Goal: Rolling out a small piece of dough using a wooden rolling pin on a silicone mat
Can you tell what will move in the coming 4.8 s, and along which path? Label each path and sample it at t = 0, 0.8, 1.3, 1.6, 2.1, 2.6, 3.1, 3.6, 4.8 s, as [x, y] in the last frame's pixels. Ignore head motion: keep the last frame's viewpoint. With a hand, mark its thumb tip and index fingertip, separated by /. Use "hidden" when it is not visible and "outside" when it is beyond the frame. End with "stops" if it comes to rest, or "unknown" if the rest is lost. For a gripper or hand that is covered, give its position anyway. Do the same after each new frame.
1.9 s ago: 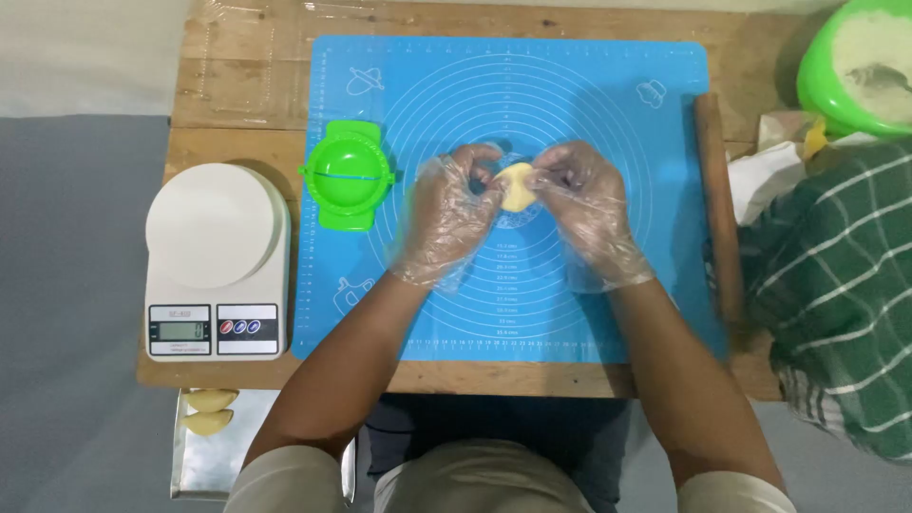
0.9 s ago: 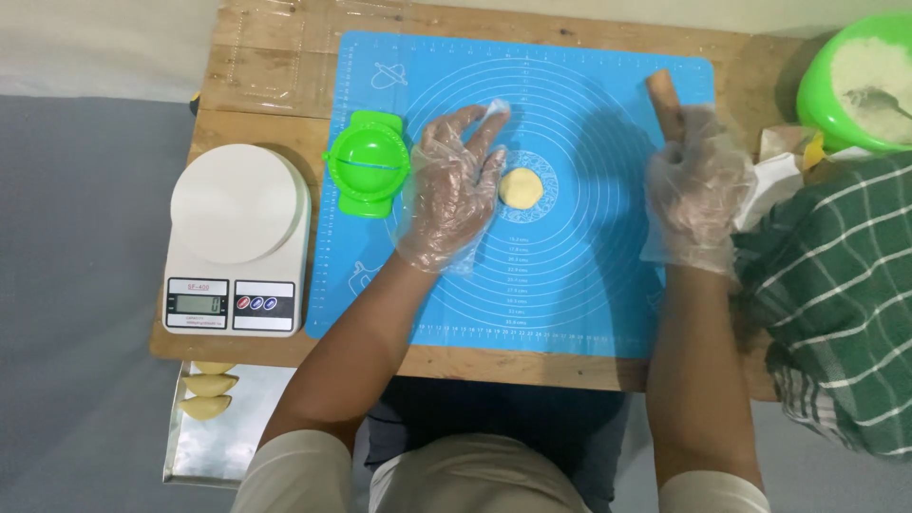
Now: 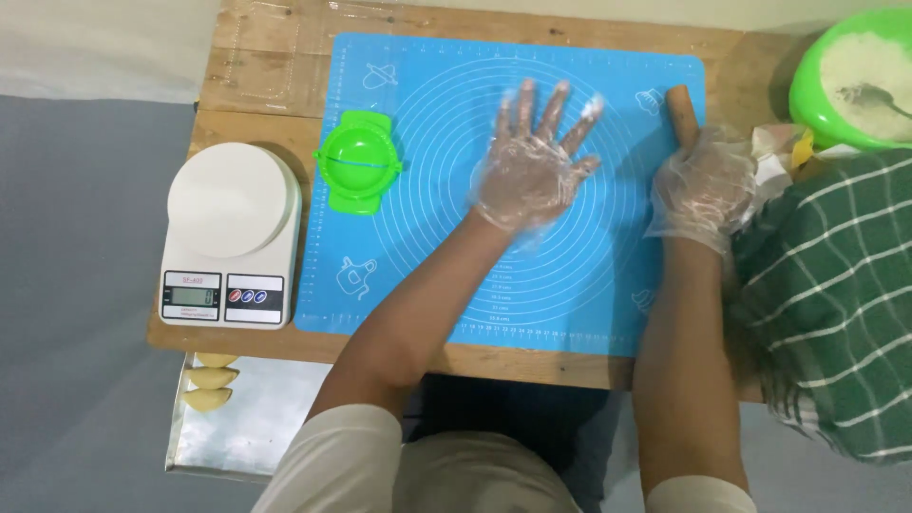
wooden rolling pin: [704, 192] [705, 193] [686, 158] [557, 186] [510, 181] [520, 204] [523, 216] [528, 235] [513, 167]
left hand: [602, 155]/[599, 97] [623, 95]/[617, 14] [559, 105]/[542, 21] [507, 166]/[509, 143] [468, 180]/[462, 134] [438, 196]/[461, 158] [441, 200]/[453, 176] [458, 220]/[459, 218] [493, 181]/[474, 144]
right hand: [685, 150]/[706, 149] [693, 154]/[702, 118] [681, 135]/[688, 118] [544, 166]/[517, 148] [551, 160]/[568, 122] [550, 218]/[577, 164] [557, 250]/[578, 189] [578, 242]/[579, 215] [555, 148]/[568, 96]

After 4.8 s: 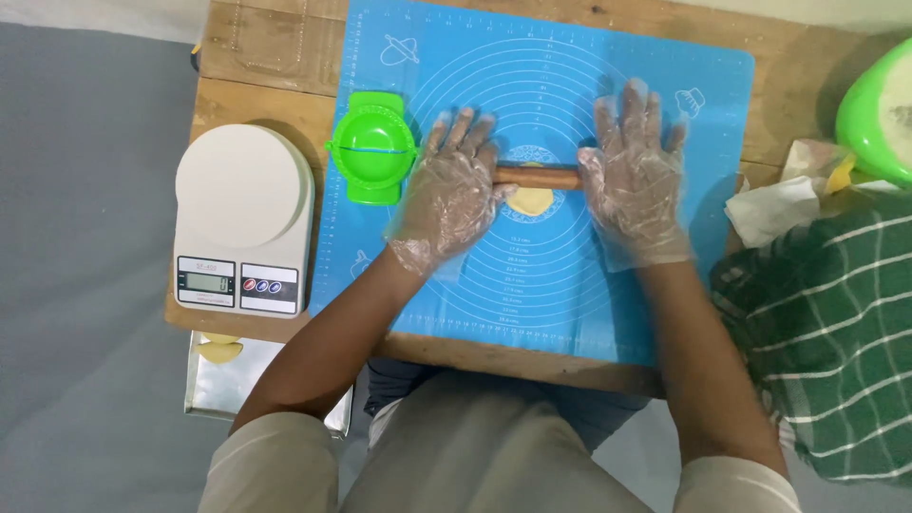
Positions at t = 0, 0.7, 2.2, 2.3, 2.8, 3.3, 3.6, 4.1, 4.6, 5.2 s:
wooden rolling pin: [542, 178] [541, 217] [551, 162] [550, 162] [544, 205] [537, 232] [542, 213] [545, 179] [550, 168] [549, 219]
left hand: [518, 185]/[500, 141] [486, 225]/[486, 189] [516, 180]/[496, 143] [515, 181]/[488, 144] [496, 214]/[487, 175] [484, 239]/[477, 206] [493, 222]/[482, 179] [515, 153]/[487, 122] [514, 193]/[491, 153] [502, 224]/[494, 180]
right hand: [585, 151]/[607, 98] [589, 237]/[603, 190] [613, 113]/[638, 66] [607, 120]/[625, 71] [578, 207]/[601, 152] [586, 252]/[599, 207] [606, 233]/[612, 190] [600, 158]/[616, 110] [603, 133]/[621, 81] [590, 239]/[615, 185]

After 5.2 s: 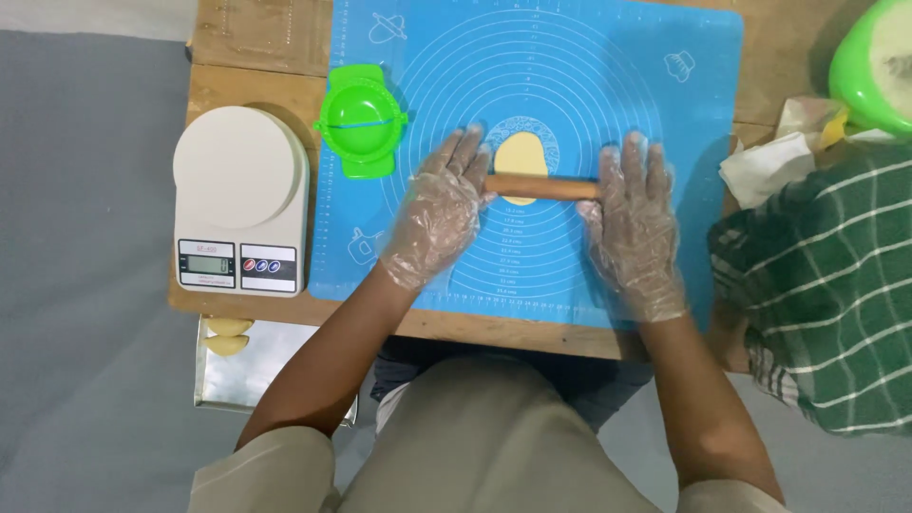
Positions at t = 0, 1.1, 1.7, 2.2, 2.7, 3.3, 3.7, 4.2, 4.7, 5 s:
wooden rolling pin: [543, 188] [534, 137] [540, 185] [546, 213] [549, 140] [551, 184] [547, 217] [538, 173] [537, 161] [533, 185]
left hand: [496, 196]/[487, 153] [497, 106]/[487, 55] [478, 203]/[483, 164] [486, 198]/[485, 170] [517, 124]/[511, 74] [500, 186]/[521, 163] [476, 194]/[486, 174] [494, 150]/[489, 91] [500, 134]/[496, 77] [483, 198]/[482, 153]
right hand: [585, 207]/[606, 149] [587, 100]/[606, 52] [581, 217]/[601, 157] [593, 231]/[603, 185] [596, 120]/[614, 67] [594, 213]/[617, 162] [598, 243]/[606, 215] [587, 167]/[603, 119] [584, 141]/[600, 89] [576, 192]/[585, 137]

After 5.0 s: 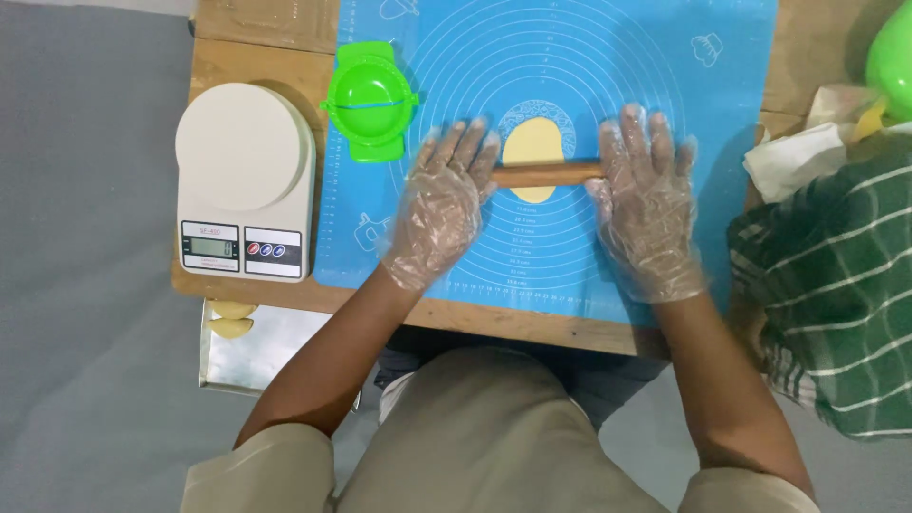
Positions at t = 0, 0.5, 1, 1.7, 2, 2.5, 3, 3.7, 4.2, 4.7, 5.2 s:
small piece of yellow dough: [533, 158] [533, 158] [533, 158] [533, 158] [533, 158] [533, 158] [533, 158] [548, 153] [542, 163] [572, 111] [542, 134]
wooden rolling pin: [549, 174] [553, 199] [561, 163] [565, 186] [559, 210] [555, 193] [560, 120] [647, 68] [683, 69] [658, 103] [658, 103]
left hand: [496, 187]/[496, 140] [501, 201]/[495, 183] [524, 152]/[522, 104] [518, 185]/[530, 144] [490, 208]/[510, 175] [496, 180]/[495, 164] [525, 72]/[522, 13] [548, 98]/[531, 74] [551, 120]/[539, 111] [543, 96]/[554, 85] [503, 115]/[530, 121]
right hand: [593, 183]/[606, 124] [600, 227]/[608, 178] [615, 151]/[633, 105] [611, 209]/[638, 154] [601, 252]/[624, 200] [609, 223]/[618, 181] [610, 91]/[634, 41] [671, 104]/[696, 76] [666, 90]/[698, 82] [592, 132]/[608, 118] [625, 131]/[615, 118]

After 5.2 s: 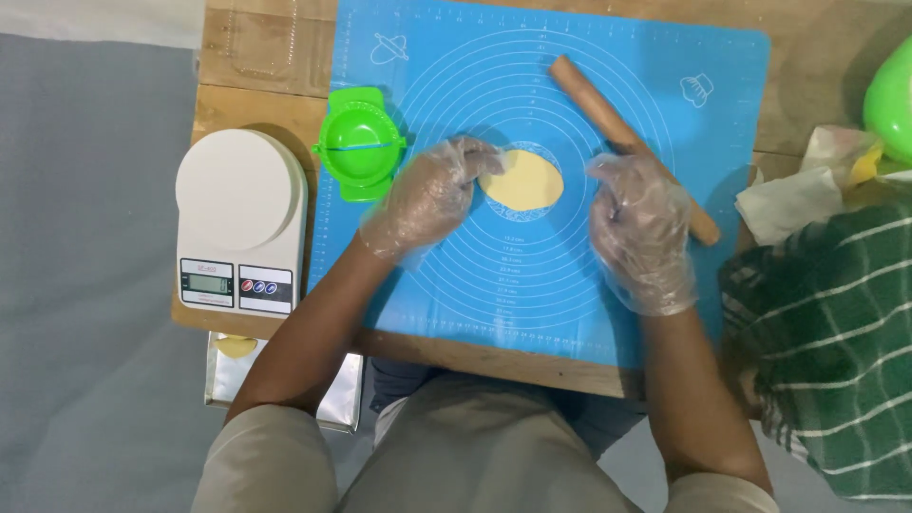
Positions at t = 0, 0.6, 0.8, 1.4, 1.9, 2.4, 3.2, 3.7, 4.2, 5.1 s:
wooden rolling pin: [636, 150] [574, 152] [539, 186] [537, 161] [538, 181] [541, 203] [548, 169] [541, 195] [535, 217] [546, 173]
left hand: [481, 162]/[508, 168] [462, 151]/[473, 101] [489, 155]/[498, 101] [520, 103]/[526, 44] [513, 144]/[515, 84] [496, 213]/[498, 158] [509, 160]/[510, 107] [485, 194]/[498, 162] [479, 205]/[491, 190] [470, 191]/[456, 122]
right hand: [604, 178]/[592, 166] [614, 180]/[610, 149] [584, 194]/[573, 167] [571, 150]/[588, 98] [561, 191]/[586, 126] [582, 221]/[590, 174] [577, 183]/[599, 126] [563, 248]/[599, 181] [557, 285]/[586, 226] [592, 182]/[608, 134]

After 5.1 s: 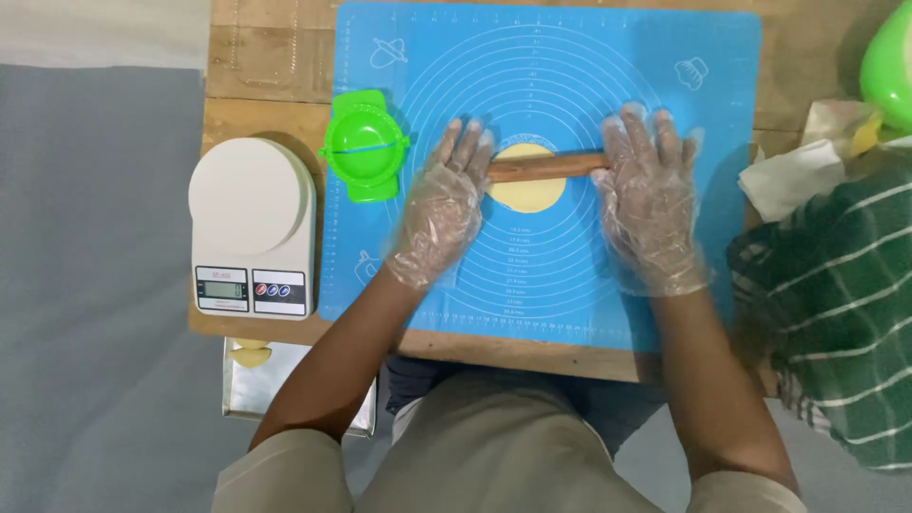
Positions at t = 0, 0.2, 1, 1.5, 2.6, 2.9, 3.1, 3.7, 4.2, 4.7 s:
wooden rolling pin: [549, 167] [549, 172] [562, 193] [558, 182] [541, 220] [532, 257] [523, 268] [548, 212] [548, 180] [564, 157]
left hand: [474, 189]/[457, 123] [470, 204]/[490, 163] [483, 233]/[493, 194] [497, 191]/[489, 158] [492, 195]/[509, 170] [493, 198]/[503, 166] [488, 212]/[484, 179] [509, 212]/[488, 170] [518, 109]/[515, 53] [544, 65]/[537, 6]
right hand: [594, 172]/[608, 124] [605, 165]/[607, 129] [614, 199]/[623, 175] [623, 197]/[623, 164] [552, 304]/[592, 249] [580, 290]/[587, 258] [570, 284]/[576, 240] [584, 235]/[602, 208] [584, 184]/[607, 124] [590, 174]/[618, 117]

